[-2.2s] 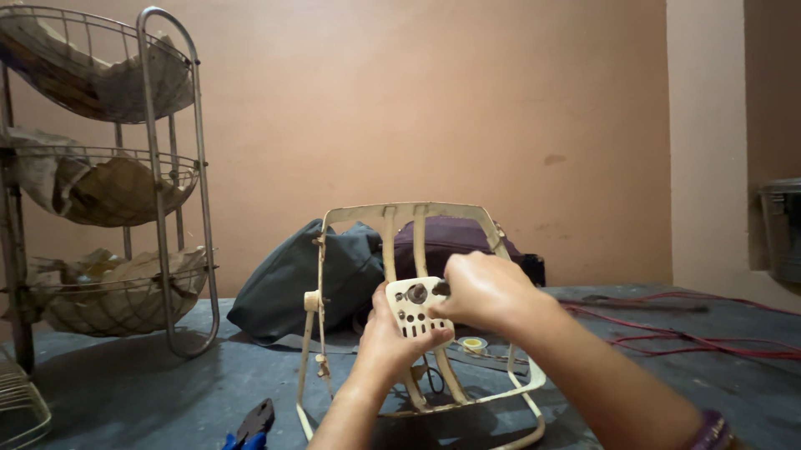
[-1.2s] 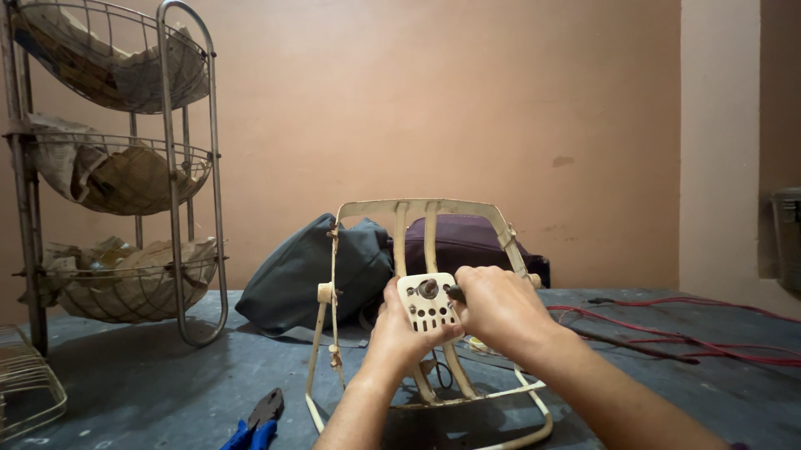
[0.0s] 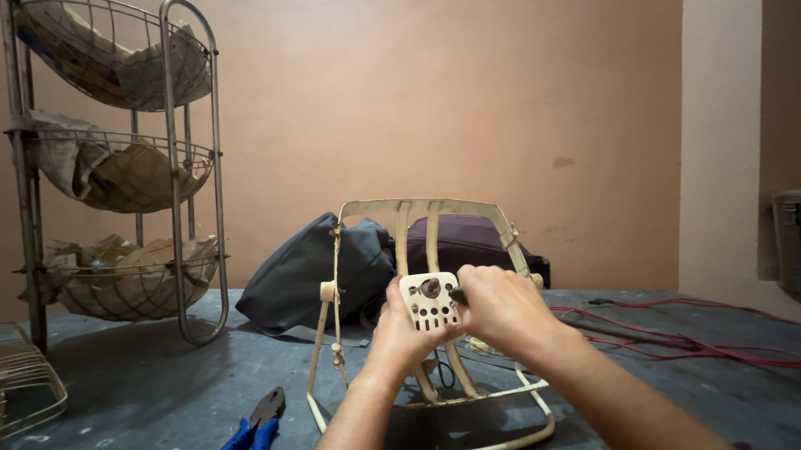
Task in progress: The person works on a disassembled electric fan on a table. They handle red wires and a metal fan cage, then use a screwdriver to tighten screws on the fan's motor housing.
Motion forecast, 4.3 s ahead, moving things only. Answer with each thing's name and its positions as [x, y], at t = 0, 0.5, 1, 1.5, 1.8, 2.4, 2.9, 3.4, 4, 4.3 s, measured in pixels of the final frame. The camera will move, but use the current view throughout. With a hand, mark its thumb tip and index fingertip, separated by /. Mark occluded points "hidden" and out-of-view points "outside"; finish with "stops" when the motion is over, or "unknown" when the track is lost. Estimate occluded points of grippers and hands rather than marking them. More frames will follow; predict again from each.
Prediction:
long black-handled screwdriver: [576, 324] [578, 332] [579, 312] [581, 313] [485, 271] [548, 266] [501, 240] [516, 213] [511, 222] [513, 220]
left hand: [460, 328]/[401, 274] [459, 328]/[401, 275] [467, 335]/[397, 270] [467, 335]/[404, 275] [469, 334]/[397, 270] [466, 306]/[465, 291] [462, 303]/[456, 298] stops
right hand: [455, 309]/[473, 295] [455, 313]/[474, 305] [464, 305]/[473, 295] [459, 299]/[475, 294] [457, 276]/[466, 272] [578, 123]/[556, 164] [554, 39]/[548, 81] [606, 67]/[584, 106] [588, 68]/[568, 108] [594, 70]/[575, 108]

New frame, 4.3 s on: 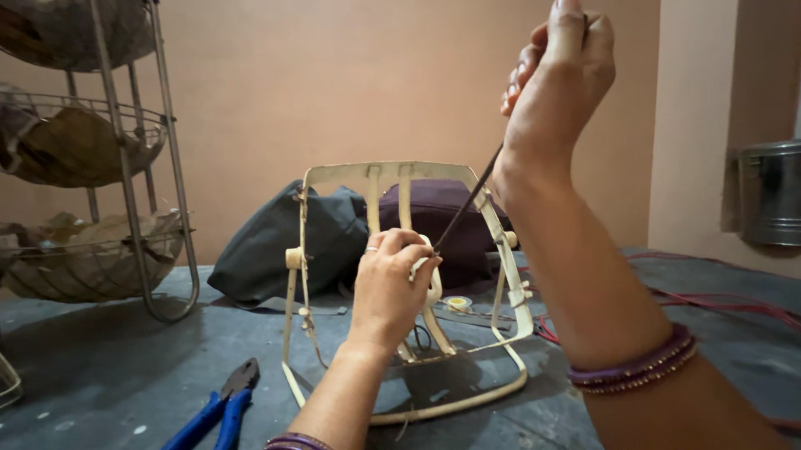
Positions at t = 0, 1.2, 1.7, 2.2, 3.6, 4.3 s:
long black-handled screwdriver: [488, 172] [491, 164] [468, 184] [469, 199] [493, 197] [495, 232]
left hand: [437, 261]/[431, 255] [435, 262]/[431, 255] [435, 268]/[426, 242] [430, 309]/[385, 223] [427, 304]/[389, 229] [431, 310]/[388, 230]
right hand: outside/[551, 45] outside/[548, 41] outside/[506, 35] [542, 12]/[529, 80] [514, 130]/[530, 157] [544, 221]/[521, 227]

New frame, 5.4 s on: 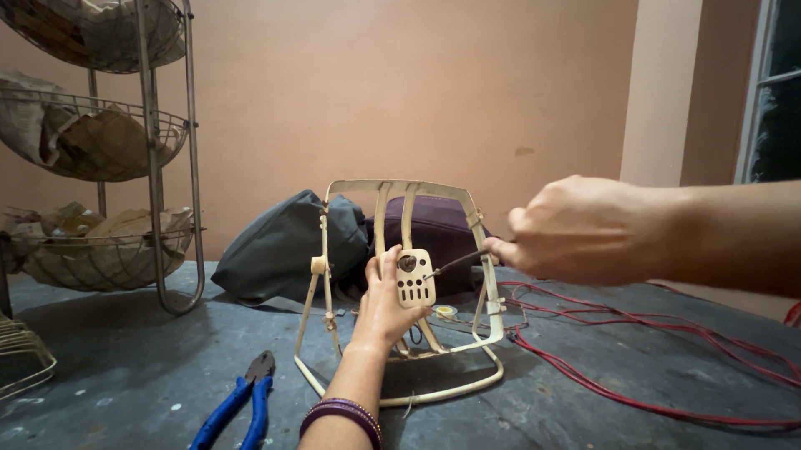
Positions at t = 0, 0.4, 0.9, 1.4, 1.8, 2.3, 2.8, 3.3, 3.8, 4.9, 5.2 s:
long black-handled screwdriver: [478, 254] [491, 256] [486, 254] [486, 254] [487, 252] [494, 259] [489, 258] [489, 256] [482, 253] [476, 256] [473, 253]
right hand: [534, 246]/[490, 233] [529, 254]/[521, 263] [542, 254]/[534, 263] [545, 251]/[537, 257] [534, 248]/[531, 247] [540, 261]/[516, 274] [540, 265]/[529, 274] [519, 261]/[515, 267] [538, 254]/[515, 260] [529, 252]/[533, 239] [517, 244]/[532, 248]

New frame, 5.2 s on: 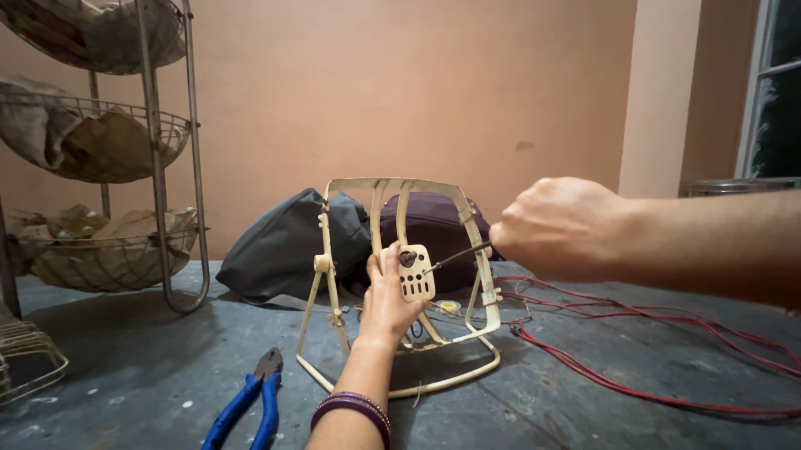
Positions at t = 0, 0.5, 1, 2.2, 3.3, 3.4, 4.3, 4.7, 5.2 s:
long black-handled screwdriver: [478, 247] [486, 248] [487, 257] [481, 252] [474, 257] [474, 256] [473, 263] [485, 262] [514, 281]
right hand: [523, 238]/[538, 241] [545, 241]/[537, 248] [545, 264]/[541, 251] [540, 254]/[542, 244] [538, 266]/[540, 261] [540, 263]/[536, 259] [518, 276]/[525, 273] [539, 275]/[541, 273] [512, 280]/[517, 298]

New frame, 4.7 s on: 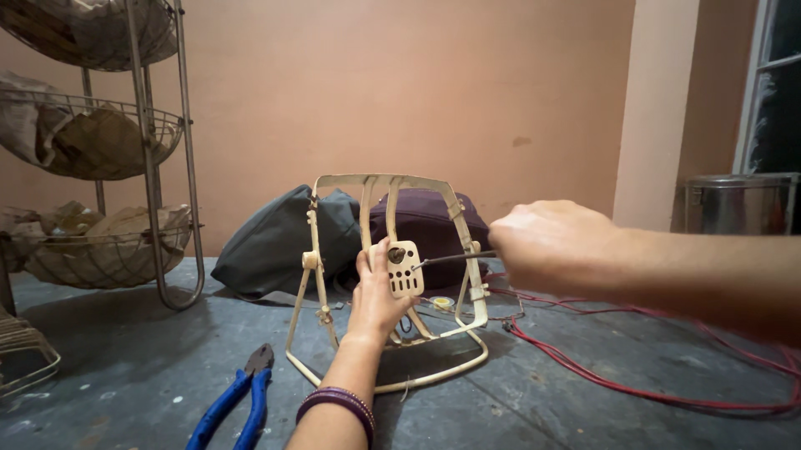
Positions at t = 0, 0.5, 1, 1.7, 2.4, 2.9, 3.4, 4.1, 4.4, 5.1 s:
long black-handled screwdriver: [474, 255] [504, 274] [503, 270] [470, 255] [483, 257] [471, 257] [480, 255] [419, 235] [419, 235] [428, 225]
left hand: [416, 304]/[384, 236] [415, 304]/[384, 236] [415, 304]/[384, 234] [416, 303]/[385, 236] [416, 302]/[385, 235] [416, 302]/[384, 235] [417, 303]/[385, 236] [428, 310]/[398, 238] [432, 314]/[399, 237] [439, 305]/[383, 238]
right hand: [529, 267]/[531, 266] [502, 273]/[507, 291] [508, 264]/[494, 268] [509, 251]/[478, 265] [510, 253]/[491, 269] [524, 252]/[487, 263] [527, 250]/[505, 255] [428, 270]/[432, 258] [431, 272]/[431, 261] [434, 265]/[436, 261]

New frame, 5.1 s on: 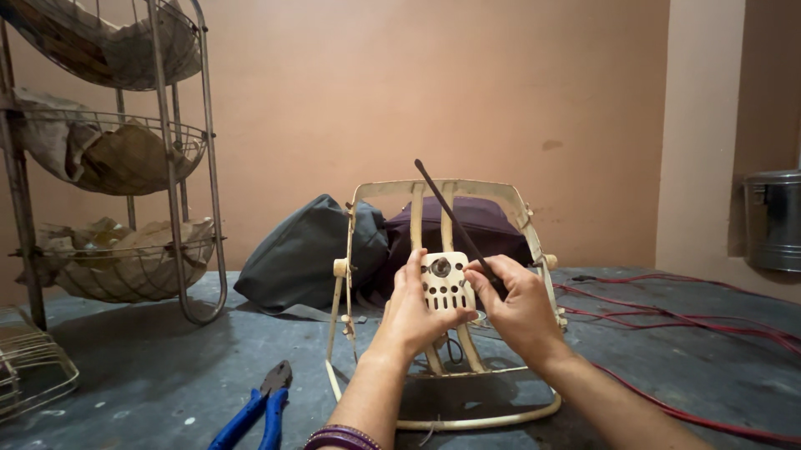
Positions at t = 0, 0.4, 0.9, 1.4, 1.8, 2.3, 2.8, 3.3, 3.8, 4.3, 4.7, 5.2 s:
long black-handled screwdriver: [461, 231] [460, 230] [457, 232] [502, 260] [518, 246] [534, 265] [520, 261] [533, 254] [536, 262] [517, 268] [494, 272] [503, 272]
right hand: [469, 274]/[470, 270] [470, 277]/[468, 276] [464, 278]/[466, 275] [509, 268]/[497, 260] [544, 247]/[509, 234] [547, 268]/[526, 258] [571, 275]/[546, 265] [579, 257]/[547, 260] [580, 263]/[552, 262] [584, 258]/[565, 275] [575, 284]/[586, 266] [583, 290]/[558, 261]

